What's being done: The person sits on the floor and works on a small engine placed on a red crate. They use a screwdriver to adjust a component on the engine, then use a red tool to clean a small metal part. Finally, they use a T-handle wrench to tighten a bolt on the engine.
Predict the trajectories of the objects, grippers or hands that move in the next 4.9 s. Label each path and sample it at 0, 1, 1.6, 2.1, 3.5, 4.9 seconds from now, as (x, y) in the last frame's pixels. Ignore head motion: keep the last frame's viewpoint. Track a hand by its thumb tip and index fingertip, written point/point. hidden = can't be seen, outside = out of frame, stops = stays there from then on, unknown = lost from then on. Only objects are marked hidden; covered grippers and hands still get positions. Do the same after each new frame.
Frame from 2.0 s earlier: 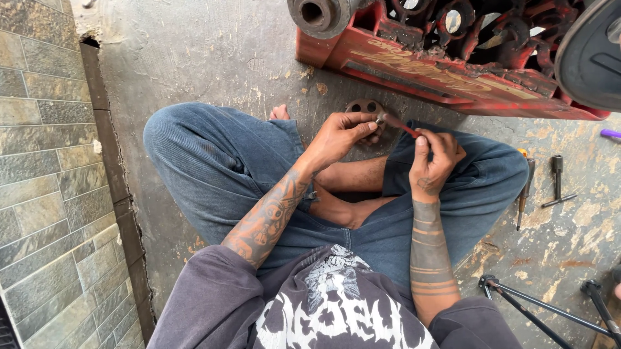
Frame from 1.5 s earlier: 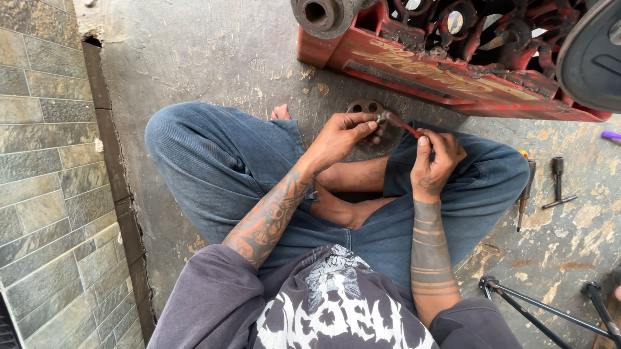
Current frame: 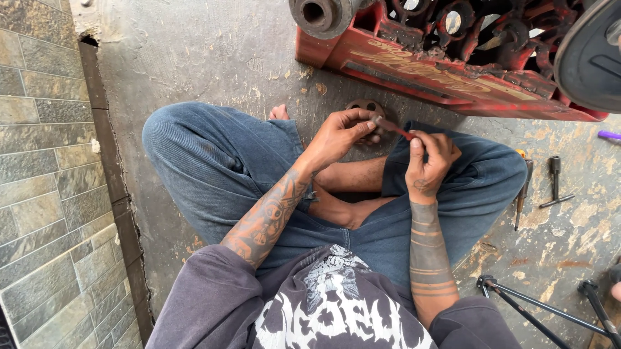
thin red flat blade: (394, 128) (399, 125) (388, 116) (410, 120) stops
small metal bolt: (376, 120) (378, 121) (357, 124) hidden (539, 159) outside
T-handle socket wrench: (555, 181) (555, 181) (555, 181) (555, 181) (555, 181) (543, 197)
left hand: (373, 125)/(380, 118) (373, 128)/(380, 115) (354, 132)/(363, 113) (376, 166)/(387, 150) (521, 135)/(535, 112) outside
right hand: (417, 137)/(413, 130) (419, 134)/(419, 128) (400, 139)/(405, 129) (382, 164)/(389, 151) (542, 169)/(544, 153) (552, 207)/(549, 207)

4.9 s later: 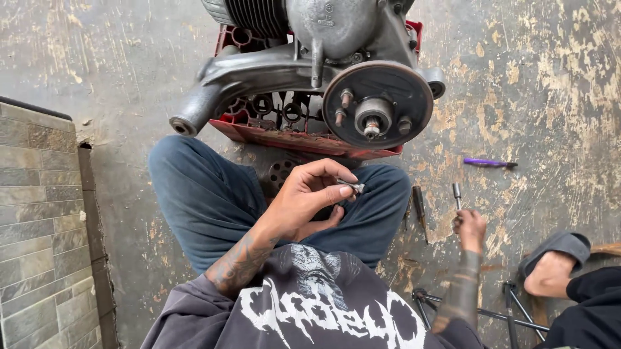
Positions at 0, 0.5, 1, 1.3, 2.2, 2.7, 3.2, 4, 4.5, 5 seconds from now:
small metal bolt: (353, 186) (322, 202) (286, 199) (281, 205) (295, 228) (321, 237) (329, 237) (319, 217) (296, 184) (276, 122)
T-handle socket wrench: (458, 204) (401, 225) (385, 229) (389, 234) (394, 248) (413, 243) (417, 251) (406, 227) (396, 198) (388, 147)
left hand: (350, 195)/(355, 183) (316, 207)/(321, 198) (282, 209)/(286, 198) (271, 212)/(276, 199) (287, 237)/(295, 225) (309, 250)/(317, 237) (321, 246)/(330, 234) (314, 229)/(320, 216) (297, 196)/(300, 183) (270, 140)/(274, 121)
right hand: (460, 210)/(460, 211) (403, 236)/(407, 225) (376, 237)/(385, 225) (379, 243)/(384, 227) (386, 258)/(390, 241) (410, 251)/(413, 236) (411, 259)/(420, 247) (445, 238)/(432, 204) (436, 207)/(423, 189) (425, 144)/(414, 131)

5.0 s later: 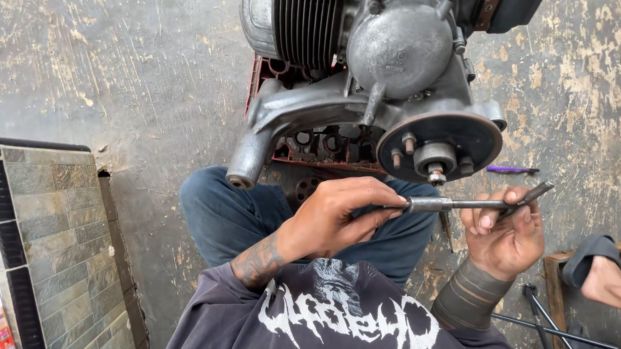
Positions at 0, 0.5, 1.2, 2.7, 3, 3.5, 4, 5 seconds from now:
small metal bolt: (398, 205) (416, 203) (433, 161) outside outside outside outside outside
T-handle socket wrench: (468, 204) (482, 204) (516, 166) outside outside outside outside outside
left hand: (389, 219)/(400, 205) (410, 215)/(418, 202) (428, 168)/(436, 155) outside outside outside outside outside
right hand: (522, 212)/(512, 200) (534, 214)/(526, 205) (581, 177)/(573, 149) outside outside outside outside outside

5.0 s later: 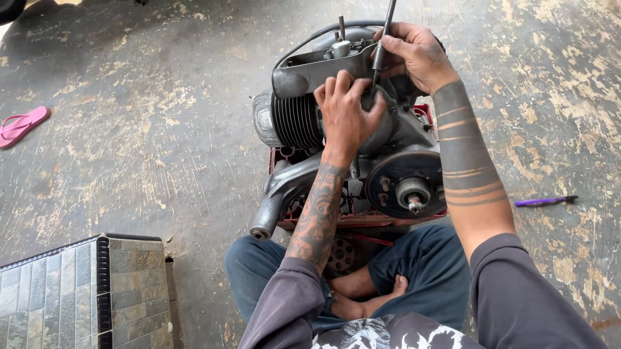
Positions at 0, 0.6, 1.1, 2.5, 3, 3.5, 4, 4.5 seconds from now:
left hand: (379, 94)/(366, 83) (381, 94)/(370, 81) (382, 86)/(369, 87) (379, 83)/(367, 85) stops
right hand: (385, 41)/(377, 37) (385, 38)/(379, 32) (375, 45)/(387, 39) (376, 50)/(386, 38) (383, 45)/(371, 36) (367, 47)/(381, 39) (370, 47)/(378, 41) (376, 41)/(371, 35)

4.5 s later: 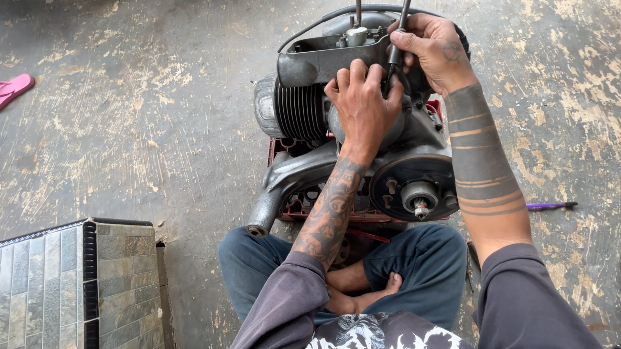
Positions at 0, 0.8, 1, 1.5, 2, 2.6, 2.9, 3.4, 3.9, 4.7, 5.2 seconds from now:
T-handle socket wrench: (401, 29) (400, 30) (397, 25) (400, 25) (400, 26) (400, 25) (400, 21) (402, 22) (408, 39) (389, 31) (390, 39)
left hand: (394, 80)/(379, 77) (394, 76)/(378, 76) (392, 76)/(379, 81) (391, 76)/(380, 80) (389, 76)/(378, 81) (389, 77)/(378, 81) (389, 76)/(378, 81) (391, 79)/(378, 82) (390, 85)/(377, 89) (370, 90)/(366, 71) (376, 90)/(371, 74)
right hand: (396, 38)/(391, 30) (387, 34)/(396, 31) (392, 30)/(390, 33) (395, 38)/(401, 36) (398, 40)/(396, 27) (399, 32)/(394, 24) (398, 27)/(392, 23) (399, 23)/(395, 20) outside (393, 47)/(393, 53) (385, 54)/(392, 60)

